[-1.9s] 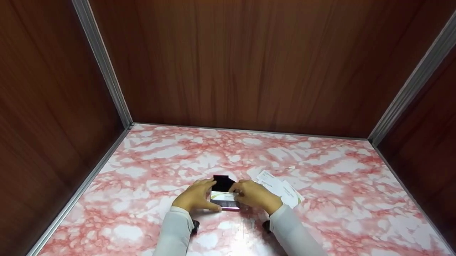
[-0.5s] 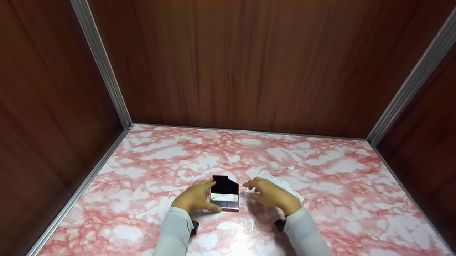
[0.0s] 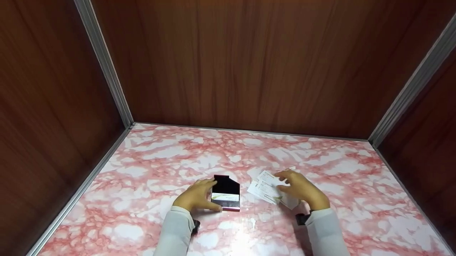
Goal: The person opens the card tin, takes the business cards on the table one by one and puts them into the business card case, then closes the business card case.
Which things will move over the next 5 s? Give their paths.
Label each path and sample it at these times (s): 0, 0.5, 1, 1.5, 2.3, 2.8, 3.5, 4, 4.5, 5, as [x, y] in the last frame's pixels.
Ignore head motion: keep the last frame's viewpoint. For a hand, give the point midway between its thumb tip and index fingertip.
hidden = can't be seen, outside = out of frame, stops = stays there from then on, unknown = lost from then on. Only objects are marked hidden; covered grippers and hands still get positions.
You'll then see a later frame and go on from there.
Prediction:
white business card: [271, 187] [271, 187] [271, 188] [271, 189] [268, 186] [250, 182] [227, 187] [225, 191] stops
right hand: [279, 179] [286, 185] [281, 193] [283, 193] [282, 181] [264, 177] [242, 182] [240, 185] stops

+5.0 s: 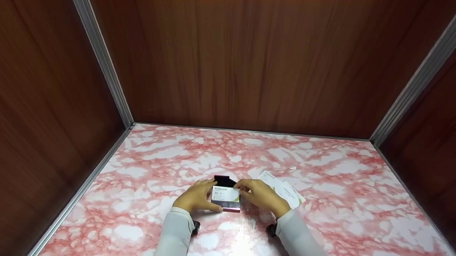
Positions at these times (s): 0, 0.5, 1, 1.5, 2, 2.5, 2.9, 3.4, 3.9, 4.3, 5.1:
right hand: [240, 188] [240, 193] [239, 196] [239, 196] [241, 195] [273, 180] [285, 184] [292, 192] [291, 191] [291, 192] [292, 182]

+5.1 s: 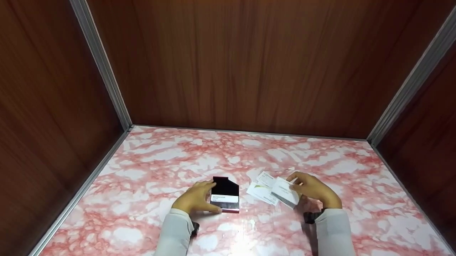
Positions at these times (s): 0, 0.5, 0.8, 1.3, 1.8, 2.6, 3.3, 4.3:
white business card: [286, 192] [279, 188] [264, 179] [250, 183] [244, 185] [224, 194] [225, 195] [224, 199]
right hand: [291, 183] [284, 178] [277, 174] [262, 174] [251, 171] [237, 186] [236, 190] [236, 197]

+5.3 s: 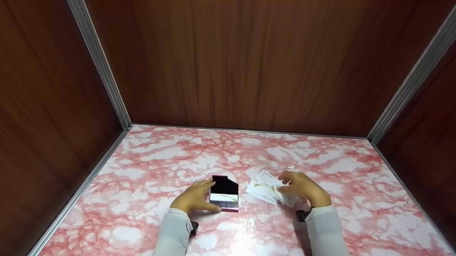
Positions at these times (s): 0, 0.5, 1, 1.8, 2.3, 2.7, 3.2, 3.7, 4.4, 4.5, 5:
white business card: [283, 195] [280, 191] [279, 190] [283, 190] [280, 184] [259, 185] [242, 180] [225, 189] [224, 193] stops
right hand: [281, 183] [287, 192] [289, 194] [291, 185] [288, 177] [268, 179] [252, 176] [240, 182] [237, 186] stops

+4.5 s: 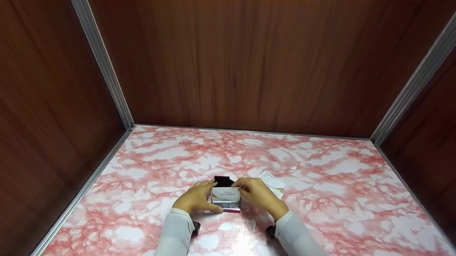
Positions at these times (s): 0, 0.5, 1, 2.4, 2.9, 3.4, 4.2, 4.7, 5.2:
right hand: [239, 186] [238, 188] [238, 195] [276, 184] [279, 194] [279, 192] [283, 188] [282, 190] [284, 180]

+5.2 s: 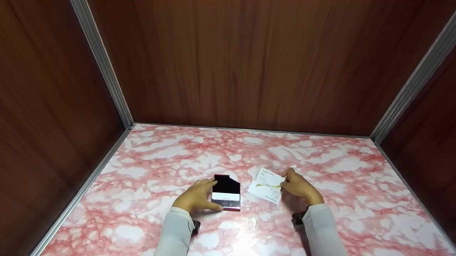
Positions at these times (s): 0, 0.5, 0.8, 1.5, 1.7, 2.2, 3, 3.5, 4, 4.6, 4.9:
white business card: [270, 178] [266, 174] [261, 171] [234, 183] [227, 188] [225, 192] [226, 193] [224, 196] stops
right hand: [284, 178] [281, 171] [276, 168] [248, 177] [243, 181] [239, 186] [239, 189] [238, 196] [238, 194] [261, 186] [270, 187]

